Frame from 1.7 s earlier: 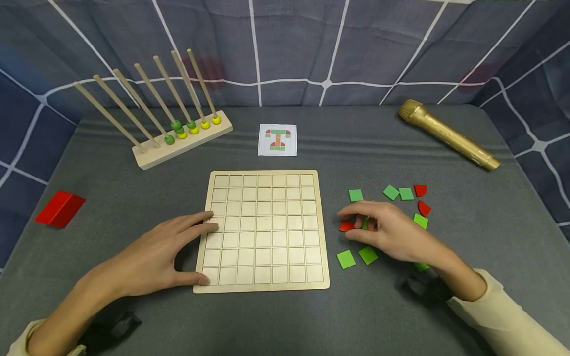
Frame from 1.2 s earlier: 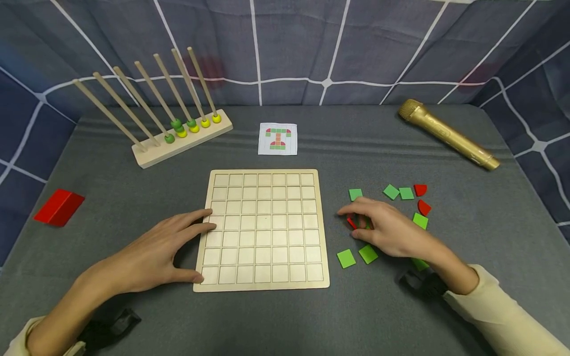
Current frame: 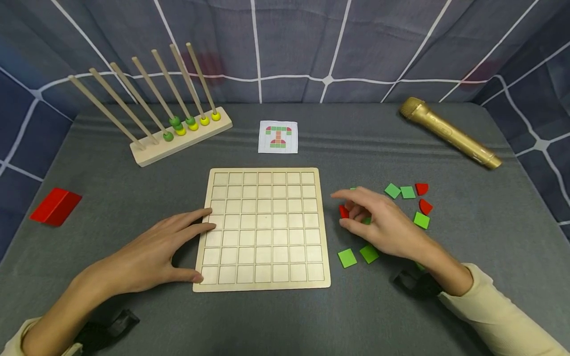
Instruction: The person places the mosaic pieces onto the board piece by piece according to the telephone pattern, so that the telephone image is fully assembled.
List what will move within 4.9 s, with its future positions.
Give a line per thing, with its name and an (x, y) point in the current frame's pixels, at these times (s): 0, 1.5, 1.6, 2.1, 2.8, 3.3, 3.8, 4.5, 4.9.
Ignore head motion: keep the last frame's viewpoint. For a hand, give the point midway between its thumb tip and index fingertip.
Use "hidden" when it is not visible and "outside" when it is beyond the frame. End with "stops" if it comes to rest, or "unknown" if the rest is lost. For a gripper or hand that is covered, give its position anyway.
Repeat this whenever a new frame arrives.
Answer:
red quarter-circle tile: (344, 212) (283, 187) (273, 188) (234, 183) (233, 191) stops
right hand: (336, 214) (278, 192) (267, 192) (230, 189) (231, 194) stops

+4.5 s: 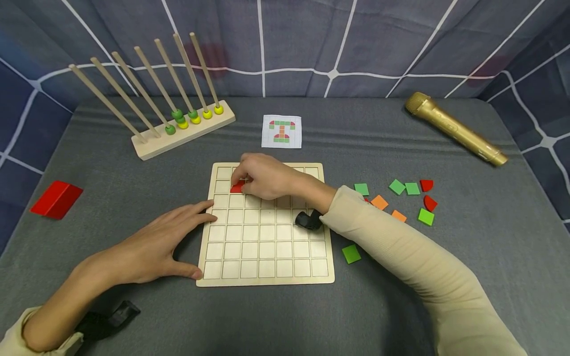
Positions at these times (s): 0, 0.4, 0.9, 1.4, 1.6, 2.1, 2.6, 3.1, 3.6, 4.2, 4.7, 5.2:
lime green square tile: hidden hidden (371, 216) (371, 216) (371, 216) (371, 216) (373, 215) (372, 217) (370, 218) (368, 217) (354, 212) (302, 205)
right hand: (234, 189) (233, 190) (311, 179) (359, 185) (364, 198) (370, 220) (366, 220) (368, 224) (364, 224) (365, 224) (350, 218) (298, 209)

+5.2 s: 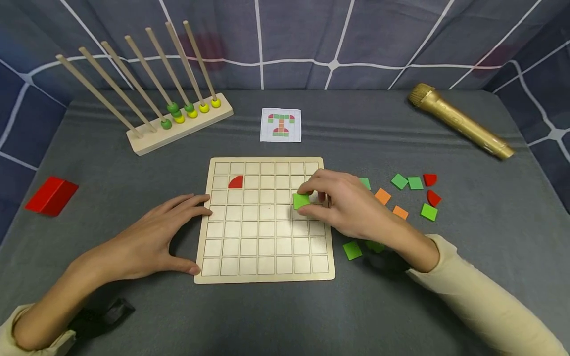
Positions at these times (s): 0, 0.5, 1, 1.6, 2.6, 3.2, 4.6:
lime green square tile: (301, 202) (254, 196) (236, 195) stops
right hand: (297, 206) (247, 200) (231, 196) (229, 200) (235, 196) (257, 213) (348, 244)

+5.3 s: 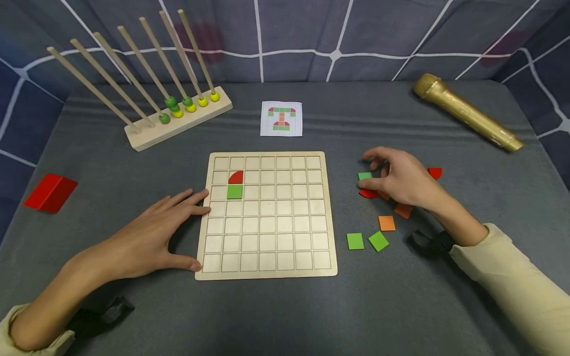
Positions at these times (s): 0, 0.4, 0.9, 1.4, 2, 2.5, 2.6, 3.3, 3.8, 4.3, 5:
mint green square tile: (364, 176) (365, 173) (360, 176) (325, 171) (257, 169) (250, 175) stops
right hand: (360, 171) (359, 169) (360, 171) (322, 166) (250, 164) (243, 169) (242, 170) (245, 171) (276, 165) (373, 159) (406, 168)

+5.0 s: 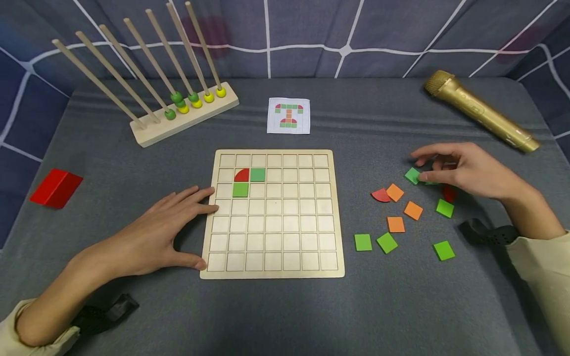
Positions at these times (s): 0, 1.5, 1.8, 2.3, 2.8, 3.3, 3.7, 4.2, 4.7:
mint green square tile: (412, 175) (407, 172) (403, 170) (339, 168) (279, 168) (273, 173) stops
right hand: (417, 168) (406, 169) (403, 165) (337, 162) (272, 158) (265, 162) (268, 166) (268, 167) (285, 171)

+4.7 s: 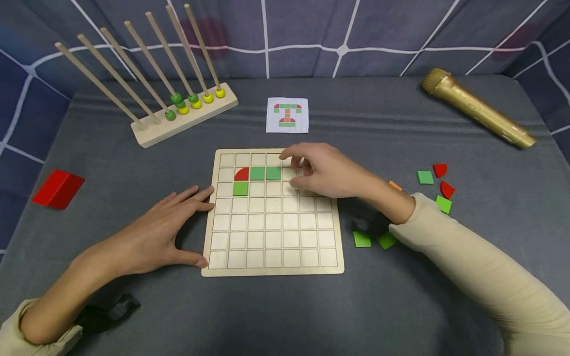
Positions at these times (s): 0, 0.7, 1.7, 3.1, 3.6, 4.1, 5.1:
mint green square tile: (426, 177) (426, 177) (416, 177) (292, 170) stops
right hand: (284, 170) (409, 168) (417, 171) (284, 163) (280, 164) (280, 166) (338, 168)

